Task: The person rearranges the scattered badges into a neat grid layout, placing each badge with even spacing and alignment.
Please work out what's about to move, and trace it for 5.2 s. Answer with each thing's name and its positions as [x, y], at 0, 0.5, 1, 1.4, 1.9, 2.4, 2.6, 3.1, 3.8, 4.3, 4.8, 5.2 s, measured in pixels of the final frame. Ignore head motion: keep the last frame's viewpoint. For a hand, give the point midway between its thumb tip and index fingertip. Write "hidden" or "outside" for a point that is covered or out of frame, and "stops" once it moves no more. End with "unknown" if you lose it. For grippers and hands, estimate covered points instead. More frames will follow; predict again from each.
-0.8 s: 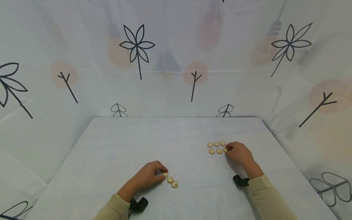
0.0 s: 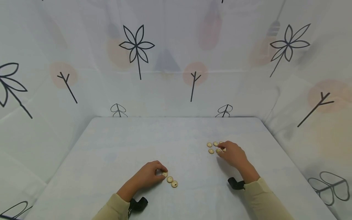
round yellow badge: [174, 184] [174, 184] [174, 184] [174, 184] [174, 184] [174, 184] [174, 184] [174, 184] [174, 184] [173, 184] [176, 182] [180, 179]
right hand: [223, 151] [216, 153] [209, 157] [202, 161] [196, 165] [191, 169] [188, 171] [183, 176] [178, 184] [178, 186] [181, 184] [184, 181]

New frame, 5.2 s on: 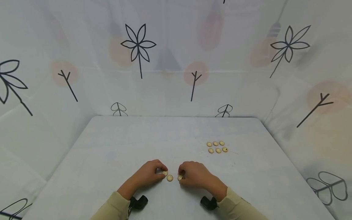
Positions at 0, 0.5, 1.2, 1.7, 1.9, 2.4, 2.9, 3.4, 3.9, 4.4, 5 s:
round yellow badge: [180, 178] [187, 174] [196, 167] [202, 164] [205, 163] [211, 160] [217, 157] [222, 156] [225, 155] [226, 156] hidden
right hand: [185, 180] [192, 177] [201, 169] [207, 165] [210, 164] [217, 161] [222, 159] [227, 158] [231, 158] [232, 157] [230, 156]

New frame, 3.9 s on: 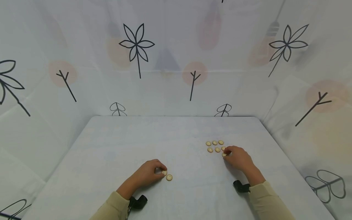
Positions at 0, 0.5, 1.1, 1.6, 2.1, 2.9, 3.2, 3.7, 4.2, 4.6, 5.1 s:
right hand: [230, 157] [231, 157] [229, 155] [218, 155] [206, 157] [193, 163] [187, 165] [181, 168] [176, 173] [172, 176] [172, 178]

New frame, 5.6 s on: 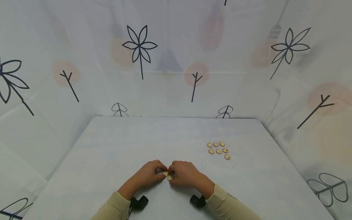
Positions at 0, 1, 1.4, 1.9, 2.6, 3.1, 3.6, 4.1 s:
round yellow badge: [170, 178] [177, 173] [181, 170] [186, 168] [193, 166] [199, 165] [203, 164] [208, 161]
right hand: [174, 179] [181, 174] [186, 172] [191, 170] [198, 168] [203, 167] [208, 166] [213, 163]

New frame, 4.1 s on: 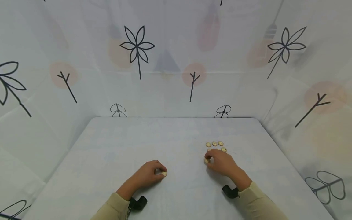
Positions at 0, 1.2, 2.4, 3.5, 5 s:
round yellow badge: [206, 161] [216, 157] [219, 157] stops
round yellow badge: [164, 174] [164, 174] [164, 174] [174, 169] [194, 162]
left hand: [171, 174] [171, 174] [171, 175] [181, 171] [200, 164]
right hand: [211, 163] [221, 159] [225, 159] stops

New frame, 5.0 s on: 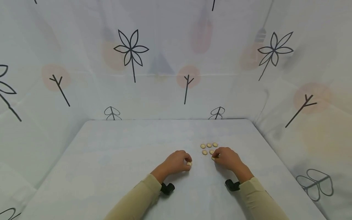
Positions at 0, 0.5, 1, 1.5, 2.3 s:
round yellow badge: [189, 164] [197, 162] [201, 161] [205, 160] [208, 158]
left hand: [195, 166] [203, 165] [208, 162] [210, 161] [214, 159]

